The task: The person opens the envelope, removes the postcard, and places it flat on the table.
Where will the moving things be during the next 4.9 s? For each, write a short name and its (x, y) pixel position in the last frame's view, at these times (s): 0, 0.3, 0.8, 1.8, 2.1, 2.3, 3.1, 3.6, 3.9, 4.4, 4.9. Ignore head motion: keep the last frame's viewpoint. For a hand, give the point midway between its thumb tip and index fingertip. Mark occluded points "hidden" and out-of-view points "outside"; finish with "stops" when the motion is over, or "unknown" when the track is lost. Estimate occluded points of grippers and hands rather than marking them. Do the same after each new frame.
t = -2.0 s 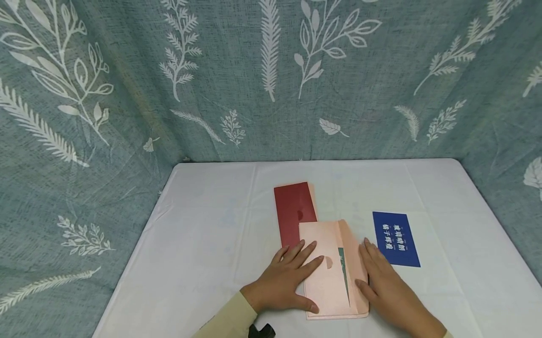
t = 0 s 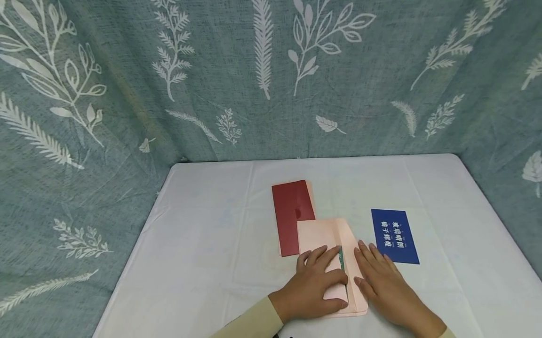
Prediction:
green postcard: (342, 263) (342, 263) (342, 263) (342, 263) (342, 263) (342, 263) (342, 263) (342, 263) (342, 263) (327, 271) (328, 269)
left hand: (334, 289) (336, 290) (337, 292) (334, 286) (333, 278) (330, 270) (330, 276) stops

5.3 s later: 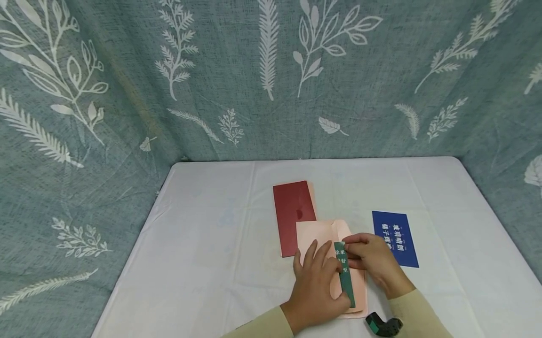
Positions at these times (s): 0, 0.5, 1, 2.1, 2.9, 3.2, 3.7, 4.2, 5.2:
green postcard: (344, 274) (351, 270) (356, 263) (374, 258) (387, 254) (392, 253) (393, 250) (385, 248) (389, 247)
right hand: (331, 241) (339, 236) (351, 229) (372, 227) (386, 224) (392, 222) (403, 221) (378, 223) (330, 261)

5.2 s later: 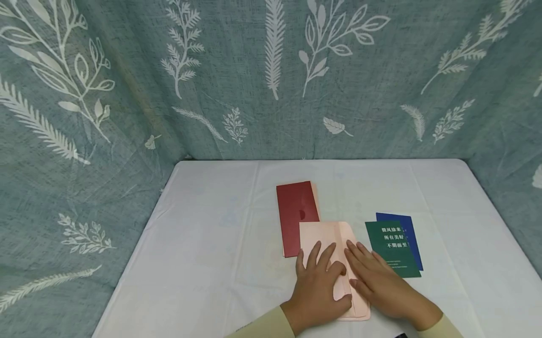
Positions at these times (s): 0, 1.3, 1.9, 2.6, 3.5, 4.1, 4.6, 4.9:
red envelope: (298, 218) (298, 218) (299, 218) (306, 217) (311, 218) (312, 218) (308, 217) (302, 213)
left hand: (335, 281) (281, 220) (255, 211) (260, 208) (273, 212) (290, 222) (285, 223) (279, 222)

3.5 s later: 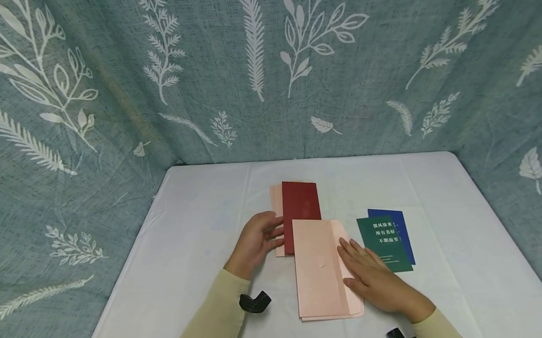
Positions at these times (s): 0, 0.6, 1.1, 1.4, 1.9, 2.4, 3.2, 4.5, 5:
red envelope: (302, 217) (304, 217) (300, 216) (294, 213) (273, 205) (258, 203) (278, 210) (321, 259) (319, 267)
left hand: (264, 213) (281, 223) (277, 223) (271, 223) (252, 218) (238, 217) (250, 219) (288, 263) (288, 270)

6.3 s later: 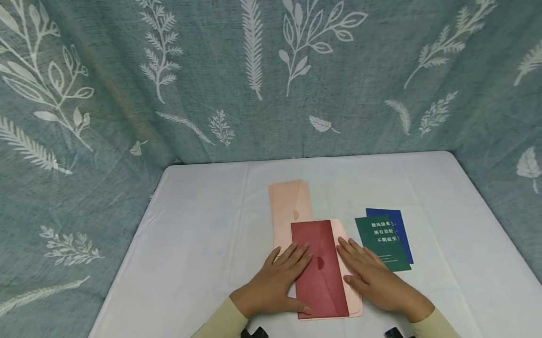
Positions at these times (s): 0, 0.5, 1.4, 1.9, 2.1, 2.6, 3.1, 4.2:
right hand: (327, 257) (313, 253) (306, 265) (308, 263) (310, 261) (314, 260) (326, 252) (329, 254)

